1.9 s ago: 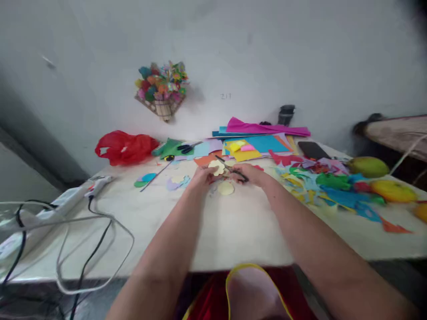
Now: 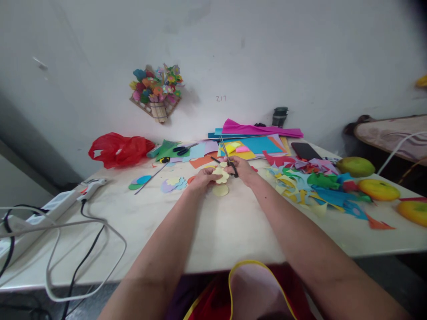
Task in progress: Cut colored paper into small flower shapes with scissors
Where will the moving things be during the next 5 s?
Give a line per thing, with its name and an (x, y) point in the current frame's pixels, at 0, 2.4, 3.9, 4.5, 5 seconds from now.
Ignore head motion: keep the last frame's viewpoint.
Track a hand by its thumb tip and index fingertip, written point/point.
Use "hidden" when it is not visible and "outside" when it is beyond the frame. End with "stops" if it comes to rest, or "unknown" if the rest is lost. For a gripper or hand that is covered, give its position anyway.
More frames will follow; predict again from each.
pale yellow paper flower: (221, 174) (182, 170) (193, 167) (183, 171) (176, 177)
left hand: (223, 177)/(221, 175) (183, 173)/(175, 176) (193, 170)/(189, 158) (182, 171)/(176, 171) (175, 174)/(171, 175)

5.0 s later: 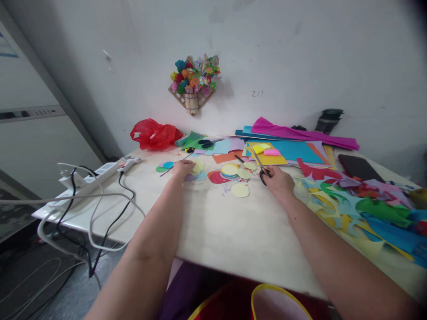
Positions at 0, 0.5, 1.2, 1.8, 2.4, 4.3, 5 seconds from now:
black-handled scissors: (261, 168) (263, 168) (268, 167) (278, 167) (291, 167) (287, 177) (287, 177)
pale yellow paper circle: (240, 190) (240, 190) (242, 190) (226, 160) (221, 160) (222, 160) (233, 166)
orange paper flower: hidden hidden (265, 172) (265, 172) (265, 172) (267, 172) (258, 167)
left hand: (197, 164)/(193, 164) (213, 164)/(209, 164) (240, 191)/(235, 185) (225, 162)/(222, 166) (223, 158)/(222, 159) (225, 158)/(219, 160) (236, 166)/(232, 167)
right hand: (262, 173)/(266, 169) (262, 174)/(266, 168) (269, 173)/(272, 169) (273, 172)/(276, 168) (284, 172)/(287, 171) (265, 173)/(268, 173) (264, 163)/(263, 165)

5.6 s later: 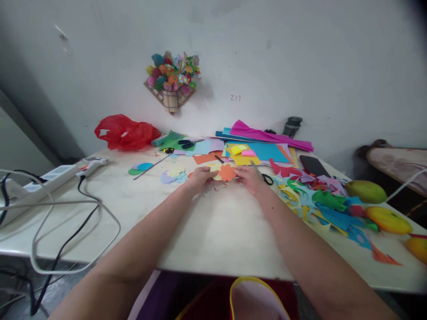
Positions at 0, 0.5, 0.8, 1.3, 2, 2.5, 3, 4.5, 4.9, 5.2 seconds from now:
orange paper flower: (228, 173) (223, 174) (219, 175) stops
right hand: (233, 171)/(233, 171) (225, 173)/(228, 174) (219, 171)/(223, 172) (218, 170)/(225, 176) (221, 170)/(225, 171) (219, 172)/(224, 174) (218, 173)/(223, 171) (217, 171)/(226, 176) stops

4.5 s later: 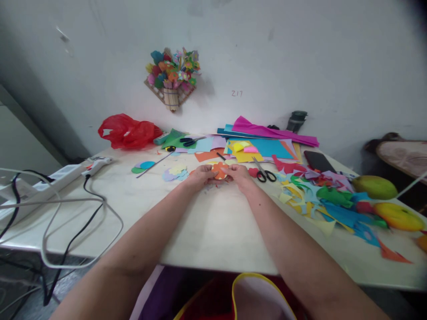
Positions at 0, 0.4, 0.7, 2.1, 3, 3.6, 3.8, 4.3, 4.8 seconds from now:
black-handled scissors: (263, 172) (263, 172) (263, 172) (263, 172) (263, 172) (259, 170) (260, 170) (259, 163) (234, 167)
pale yellow paper circle: (219, 172) (219, 172) (218, 172) (217, 171) (216, 170) (213, 168) stops
orange paper flower: (220, 172) (219, 172) (219, 172) (218, 170) (217, 169) (213, 167) (213, 166) (210, 165) (210, 165)
left hand: (222, 174)/(216, 173) (215, 161)/(220, 169) (216, 161)/(219, 169) (222, 170)/(215, 171) (223, 170)/(218, 170) (218, 168)/(216, 167) (218, 167)/(216, 166) (216, 164)/(214, 164) (215, 166)/(214, 165)
right hand: (218, 168)/(228, 173) (218, 167)/(227, 173) (217, 169)/(226, 173) (223, 161)/(225, 170) (237, 163)/(237, 166) (263, 173)/(265, 169) (263, 174)/(266, 169) (261, 167)/(262, 163) (227, 168)/(232, 172)

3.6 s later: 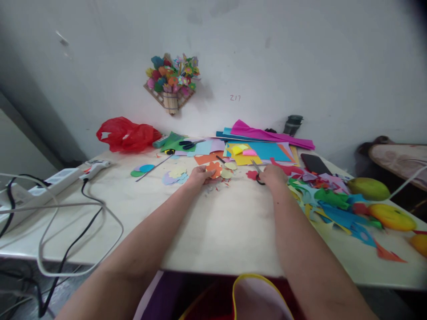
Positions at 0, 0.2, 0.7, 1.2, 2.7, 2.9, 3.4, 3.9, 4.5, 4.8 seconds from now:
black-handled scissors: (259, 172) (259, 172) (259, 166) (235, 170) (232, 177) stops
right hand: (262, 176)/(264, 172) (262, 176)/(265, 172) (260, 170)/(261, 166) (227, 171)/(232, 175) (226, 179)/(227, 183) stops

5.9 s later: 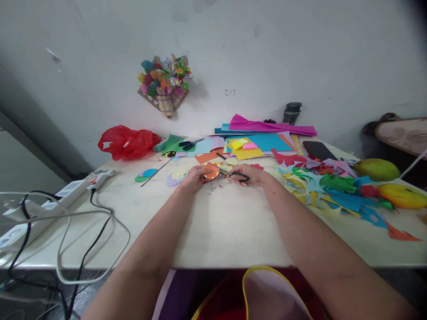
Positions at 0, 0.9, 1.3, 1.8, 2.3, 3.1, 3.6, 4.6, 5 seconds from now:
black-handled scissors: (230, 174) (229, 174) (228, 173) (227, 172) (224, 172) stops
pale yellow paper circle: (211, 172) (212, 172) (211, 172) (207, 168) (205, 165) stops
orange paper flower: (211, 172) (212, 171) (211, 171) (207, 167) (205, 164) stops
left hand: (212, 171)/(214, 168) (212, 171)/(213, 169) (212, 171)/(213, 168) (209, 168)/(209, 166) (206, 165)/(207, 162) stops
right hand: (231, 177)/(229, 179) (227, 176)/(228, 179) (226, 177)/(227, 179) (226, 174)/(227, 178) (220, 174)/(225, 178) (215, 173)/(222, 177) stops

